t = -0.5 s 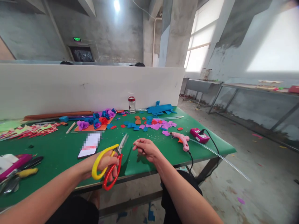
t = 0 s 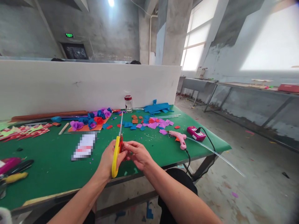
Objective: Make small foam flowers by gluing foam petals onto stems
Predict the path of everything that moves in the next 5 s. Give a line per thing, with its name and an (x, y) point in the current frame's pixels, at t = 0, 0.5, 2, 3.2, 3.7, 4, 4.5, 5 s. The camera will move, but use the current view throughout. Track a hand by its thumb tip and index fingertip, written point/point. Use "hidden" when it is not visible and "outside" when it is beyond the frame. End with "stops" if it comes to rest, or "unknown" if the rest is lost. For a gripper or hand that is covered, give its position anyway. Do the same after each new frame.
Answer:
red and yellow handled scissors: (118, 146) (112, 137) (123, 160) hidden hidden hidden (47, 162) (47, 162)
thin wire stem: (125, 149) (123, 146) (130, 143) hidden hidden (138, 149) (133, 150) (129, 151)
left hand: (131, 150)/(125, 145) (127, 140)/(121, 138) (120, 164)/(120, 167) unknown
right hand: (125, 144)/(125, 145) (127, 151)/(127, 155) (135, 148)/(133, 147) (136, 144)/(137, 145) (133, 144)/(134, 144) (137, 140)/(138, 141) (135, 140)/(136, 141) (131, 143)/(133, 145)

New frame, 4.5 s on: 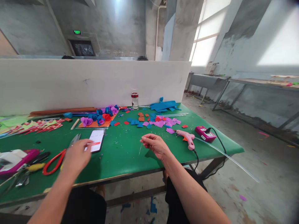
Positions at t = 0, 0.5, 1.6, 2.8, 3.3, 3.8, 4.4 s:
red and yellow handled scissors: (62, 156) (62, 156) (71, 153) hidden hidden (66, 154) (66, 154)
thin wire piece: hidden hidden (140, 146) (198, 102) hidden hidden (158, 137)
left hand: (96, 147)/(95, 148) (138, 151)/(136, 154) (66, 162)/(75, 153) unknown
right hand: (143, 138)/(144, 139) (138, 141)/(140, 142) (143, 136)/(145, 138) (197, 102)/(200, 106) unknown

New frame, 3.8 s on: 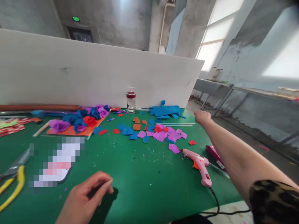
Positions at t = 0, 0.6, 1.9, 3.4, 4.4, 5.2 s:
thin wire stem: hidden hidden (119, 163) (120, 164) (116, 172) (120, 172)
thin wire piece: hidden (158, 158) hidden (151, 162) hidden hidden
left hand: (112, 184)/(107, 187) (120, 164)/(118, 165) (119, 176)/(116, 178) (120, 175)/(117, 177) (119, 179)/(116, 181) (121, 174)/(121, 177)
right hand: (195, 118)/(194, 117) (158, 152)/(157, 152) (160, 159)/(157, 158) (166, 157)/(162, 155) (113, 168)/(113, 165) (121, 172)/(124, 163)

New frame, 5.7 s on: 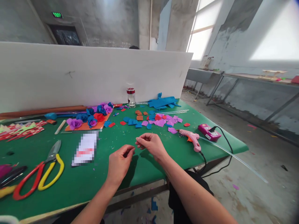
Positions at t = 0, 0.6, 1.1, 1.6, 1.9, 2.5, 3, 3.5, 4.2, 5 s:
right hand: (136, 138)/(138, 142) (137, 139)/(139, 143) (136, 141)/(134, 143) (141, 136)/(140, 137) (137, 140)/(136, 139) (138, 139)/(136, 138) (137, 139)/(135, 139) (137, 139)/(134, 139) (135, 142)/(136, 143) (147, 128)/(148, 138)

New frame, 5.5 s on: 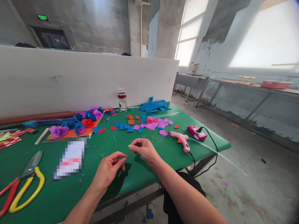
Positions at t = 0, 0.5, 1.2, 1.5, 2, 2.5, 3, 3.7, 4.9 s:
left hand: (128, 158)/(128, 160) (124, 154)/(124, 156) (120, 151)/(116, 157) (120, 152)/(116, 158) (120, 153)/(117, 160) (122, 154)/(118, 160) (119, 153)/(116, 159) stops
right hand: (127, 147)/(131, 150) (153, 117)/(152, 122) (132, 124)/(131, 124) (129, 125)/(129, 122) (133, 126)/(130, 125) (122, 131)/(118, 130) (132, 117)/(133, 117) (141, 131)/(142, 133) (128, 126)/(128, 126)

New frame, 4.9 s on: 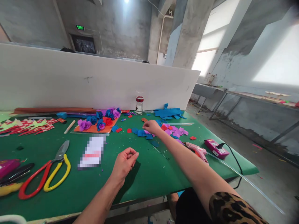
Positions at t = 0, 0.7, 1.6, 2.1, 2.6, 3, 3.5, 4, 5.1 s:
red foam petal: (129, 131) (130, 149) (141, 158) (145, 161) (147, 166) (148, 169) (148, 169) (146, 169) (143, 172)
pink hot glue gun: (198, 151) (198, 151) (198, 151) (198, 151) (198, 151) (198, 151) (199, 150) (192, 143) (162, 165)
left hand: (140, 153)/(136, 157) (131, 146)/(131, 152) (144, 158)/(143, 159) (146, 158)/(143, 161) (146, 163)/(145, 166) (147, 165)/(146, 169) (147, 165)/(146, 170) (145, 166)/(146, 170) (139, 168)/(142, 172)
right hand: (145, 128)/(144, 128) (132, 149)/(130, 152) (143, 160)/(144, 162) (143, 164)/(146, 167) (148, 167)/(152, 175) (209, 148)/(211, 152) (202, 157)/(206, 163) (198, 154)/(197, 149) (165, 172)/(164, 172)

